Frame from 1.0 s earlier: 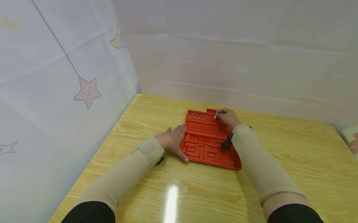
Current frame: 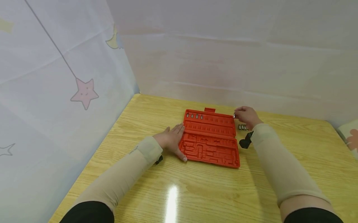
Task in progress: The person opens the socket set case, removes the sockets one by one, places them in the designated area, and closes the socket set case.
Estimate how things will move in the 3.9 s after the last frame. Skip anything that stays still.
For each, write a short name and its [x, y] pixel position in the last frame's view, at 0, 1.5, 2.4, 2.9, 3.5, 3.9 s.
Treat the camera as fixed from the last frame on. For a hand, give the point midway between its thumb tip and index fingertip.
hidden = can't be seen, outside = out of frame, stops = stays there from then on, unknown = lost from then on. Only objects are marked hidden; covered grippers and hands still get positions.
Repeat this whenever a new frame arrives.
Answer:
small silver bit socket: [234, 116] [252, 128] stops
right hand: [230, 111] [248, 124] [248, 124] [248, 120] [217, 111] [203, 113]

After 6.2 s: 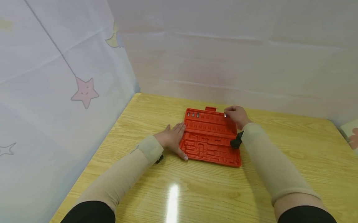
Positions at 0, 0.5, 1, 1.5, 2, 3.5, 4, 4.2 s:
small silver bit socket: [225, 115] [237, 116] [249, 119] [256, 124] [256, 127] stops
right hand: [221, 110] [233, 111] [244, 114] [251, 119] [252, 123] [245, 117] [214, 110] [206, 110]

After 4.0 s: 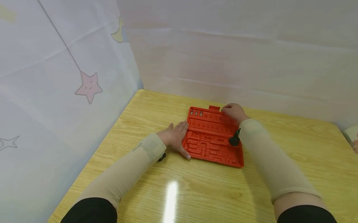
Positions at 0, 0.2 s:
right hand: [218, 109] [210, 109]

